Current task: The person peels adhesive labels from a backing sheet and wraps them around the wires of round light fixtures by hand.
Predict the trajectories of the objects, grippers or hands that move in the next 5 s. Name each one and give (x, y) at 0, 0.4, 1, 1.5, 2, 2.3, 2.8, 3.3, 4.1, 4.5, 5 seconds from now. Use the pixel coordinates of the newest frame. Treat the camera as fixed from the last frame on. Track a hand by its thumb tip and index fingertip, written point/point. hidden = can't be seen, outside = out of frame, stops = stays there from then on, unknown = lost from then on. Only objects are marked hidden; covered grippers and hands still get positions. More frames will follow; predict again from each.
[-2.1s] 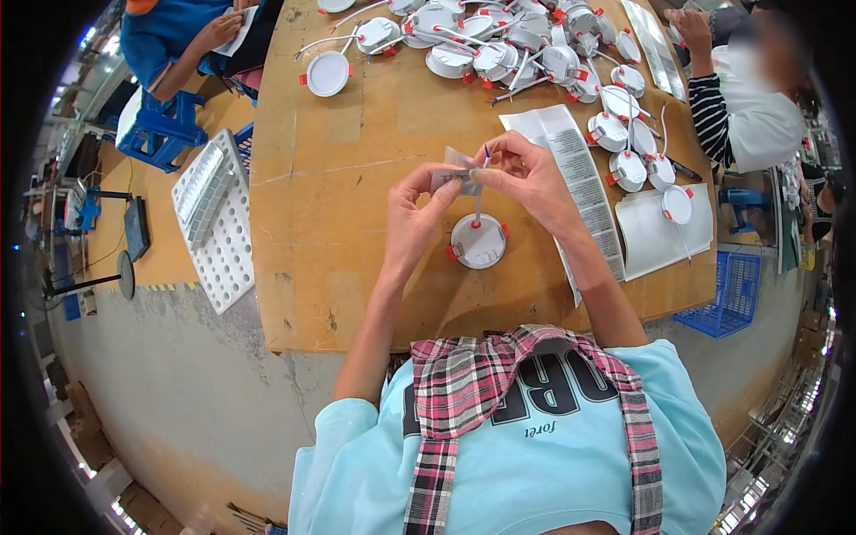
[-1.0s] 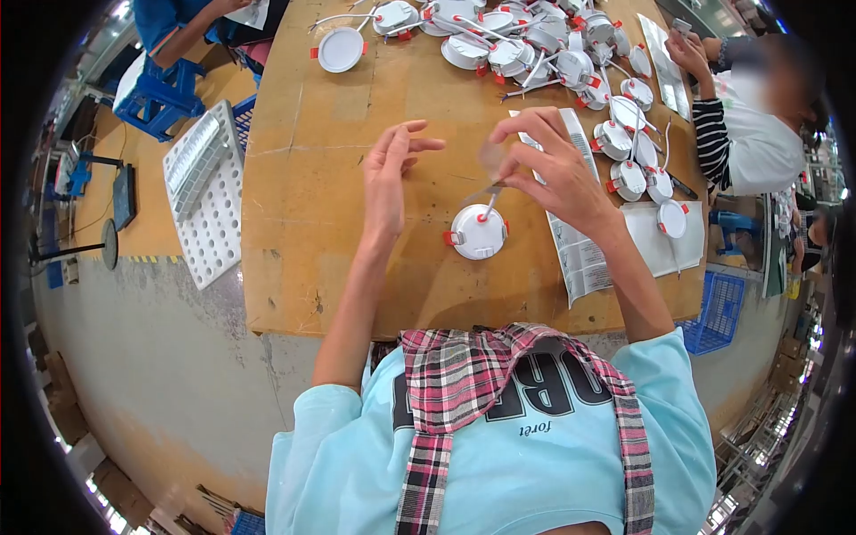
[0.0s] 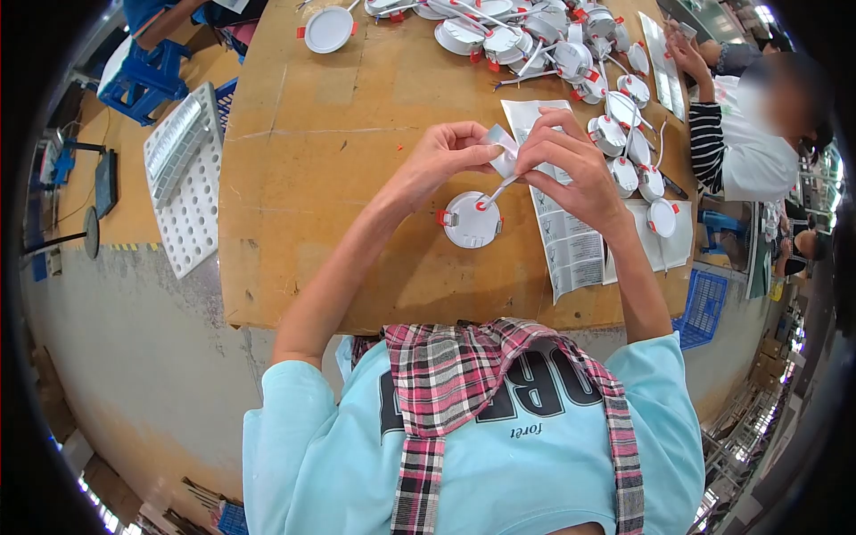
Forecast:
round white light fixture with red clips: (471, 219) (471, 224) (475, 212) (496, 236) (491, 223) (490, 224) (490, 223) (489, 224) (492, 221) stops
silver adhesive label: (503, 150) (494, 160) (504, 140) (519, 166) (515, 161) (508, 156) (503, 156) (500, 158) (503, 151) stops
right hand: (522, 176)/(525, 166) (520, 173)/(507, 140) (527, 181)/(527, 174) (551, 201)/(550, 193) (540, 181)/(541, 170) (530, 166)/(531, 154) (522, 160)/(510, 139) (517, 154)/(512, 135) (518, 150)/(517, 132) stops

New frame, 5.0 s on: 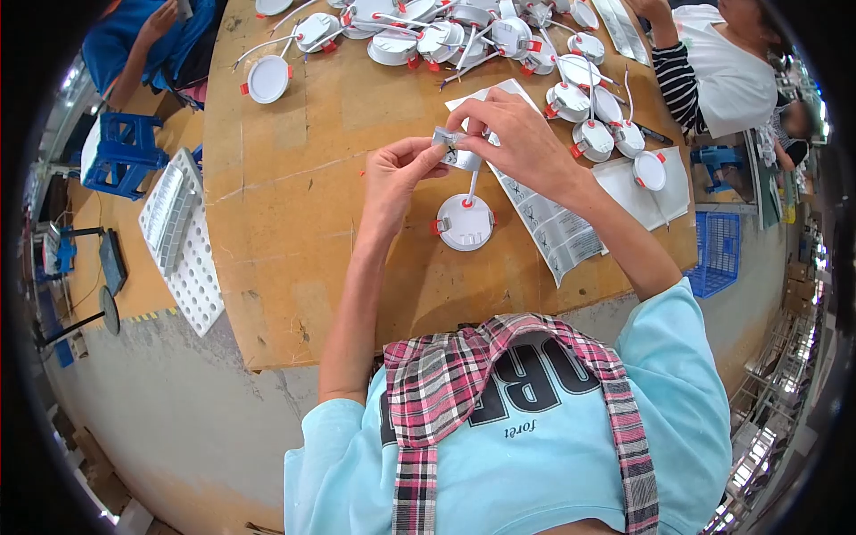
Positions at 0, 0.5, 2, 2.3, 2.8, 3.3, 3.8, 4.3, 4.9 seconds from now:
round white light fixture with red clips: (464, 222) (467, 224) (468, 233) (466, 235) (468, 231) (452, 234) (451, 232) (450, 232) (438, 225)
left hand: (438, 145)/(445, 143) (438, 144)/(443, 145) (488, 245)/(464, 208) (481, 223)/(444, 187) (456, 131)/(460, 134) (449, 138)/(450, 142) (438, 133)/(440, 133) (440, 139)/(443, 139) (413, 124)/(430, 128)
right hand: (462, 143)/(459, 127) (468, 148)/(459, 133) (531, 43)/(529, 30) (500, 141)/(498, 136) (493, 139)/(496, 142) (487, 142)/(496, 146) (482, 133)/(481, 141) (483, 134)/(480, 143) (459, 138)/(459, 140)

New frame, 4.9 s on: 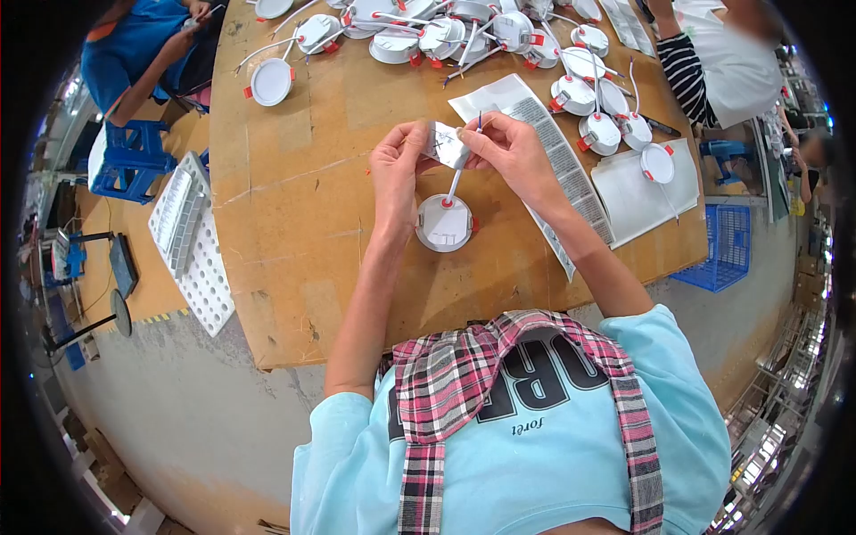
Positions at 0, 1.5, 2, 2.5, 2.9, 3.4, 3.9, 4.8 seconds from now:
round white light fixture with red clips: (444, 222) (436, 222) (434, 220) (431, 220) (432, 220) (435, 224) (428, 229) (427, 229)
silver adhesive label: (448, 144) (437, 145) (433, 147) (425, 139) (420, 138) (415, 148) (414, 152) (400, 154)
left hand: (416, 122)/(434, 125) (410, 127)/(420, 132) (417, 129)/(424, 133) (415, 143)/(408, 126) (400, 142)/(391, 128) (396, 144)/(400, 142) (395, 147)/(399, 147) (446, 234)/(415, 202)
right hand: (463, 134)/(464, 136) (437, 152)/(451, 148) (444, 127)/(445, 148) (431, 132)/(431, 139) (423, 158)/(428, 155) (418, 162)/(428, 158) (416, 167)/(426, 164) (421, 146)/(420, 168)

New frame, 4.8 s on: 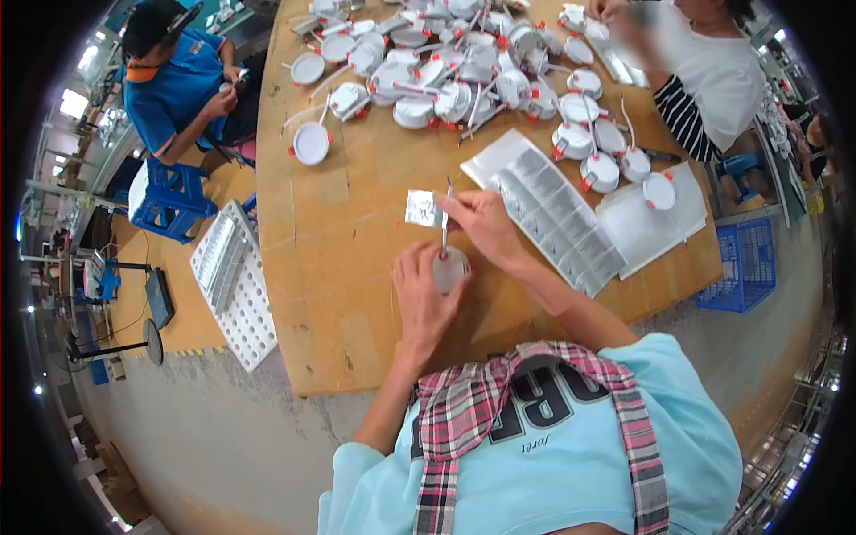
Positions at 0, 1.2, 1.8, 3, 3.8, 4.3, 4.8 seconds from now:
round white light fixture with red clips: (448, 270) (424, 267) (344, 248) stops
silver adhesive label: (424, 207) (322, 188) stops
backing sheet of silver labels: (546, 210) (546, 210) (542, 207) (480, 247) (474, 244) (479, 249) (473, 245)
left hand: (463, 273)/(436, 246) (445, 276)/(417, 246) (364, 249)/(331, 226) (455, 245)/(421, 211) (432, 201)/(393, 176) (423, 187)/(424, 169) (408, 173)/(417, 158)
right hand: (439, 199)/(440, 218) (470, 202)/(469, 197) (579, 226)/(589, 200) (509, 251)/(515, 226) (511, 243)/(516, 208) (495, 194)/(486, 176) (439, 188)/(435, 170)

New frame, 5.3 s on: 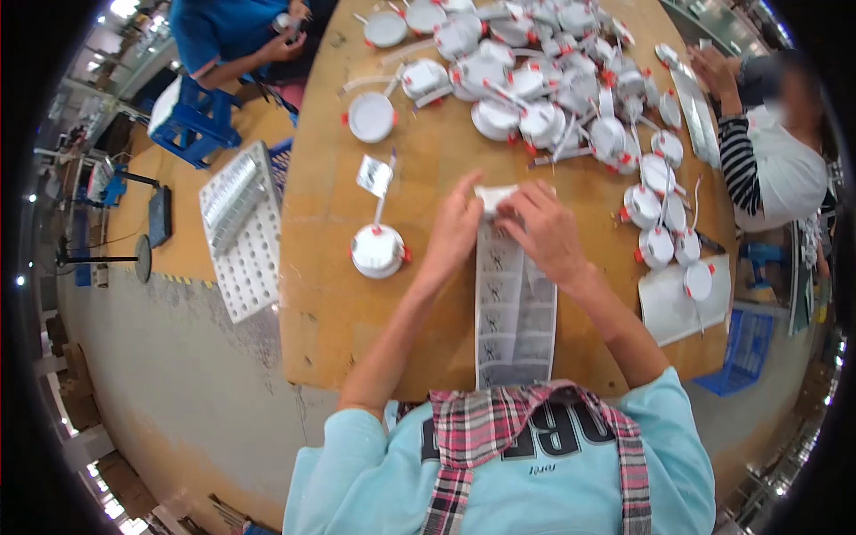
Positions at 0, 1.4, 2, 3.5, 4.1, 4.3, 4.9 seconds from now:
round white light fixture with red clips: (377, 250) (377, 250) (377, 250) (396, 250) (392, 245) (397, 260) (409, 262)
silver adhesive label: (374, 175) (374, 175) (374, 175) (390, 176) (383, 175) (382, 191) (402, 190)
left hand: (475, 200)/(479, 175) (484, 204)/(491, 182) (489, 205)/(495, 183) (402, 215)/(396, 211) (396, 206)/(383, 191) (394, 193)/(390, 172) (391, 187)/(398, 173)
right hand: (502, 222)/(509, 210) (511, 232)/(520, 218) (519, 230)/(527, 219) (402, 174)/(409, 184) (400, 175)/(405, 184) (404, 186)/(408, 195) (418, 183)/(424, 194)

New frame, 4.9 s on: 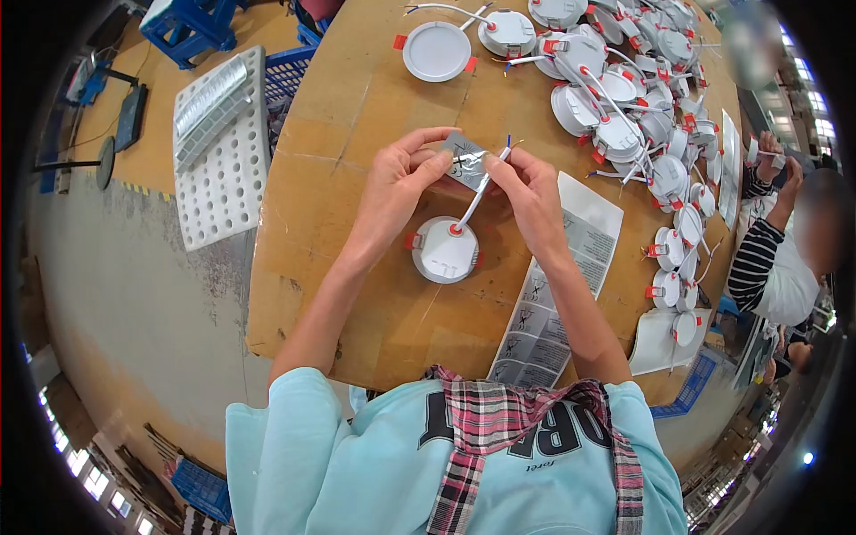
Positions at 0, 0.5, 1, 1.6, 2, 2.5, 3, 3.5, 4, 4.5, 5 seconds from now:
round white light fixture with red clips: (444, 249) (443, 258) (434, 220) stops
silver adhesive label: (465, 160) (461, 168) (388, 128) stops
round white light fixture with red clips: hidden (579, 60) (579, 60) (616, 39) (577, 270) (523, 244) (550, 220) stops
left hand: (456, 155)/(460, 136) (448, 161)/(453, 134) (392, 124)/(351, 68) (646, 29)/(644, 24) (624, 242)/(618, 233) (562, 204)/(547, 192) (582, 251)/(584, 195) (578, 209)/(560, 157) (582, 217)/(570, 180) (581, 233)/(579, 199) (594, 223)/(577, 195)
right hand: (486, 159)/(482, 171) (472, 168)/(475, 185) (622, 239)/(617, 230) (612, 245)/(607, 239) (660, 243)/(651, 229) (630, 244)/(629, 225) (578, 275)/(593, 256) (575, 287)/(595, 266) (572, 287)/(592, 266) (573, 290)/(598, 272) (584, 290)/(602, 274)

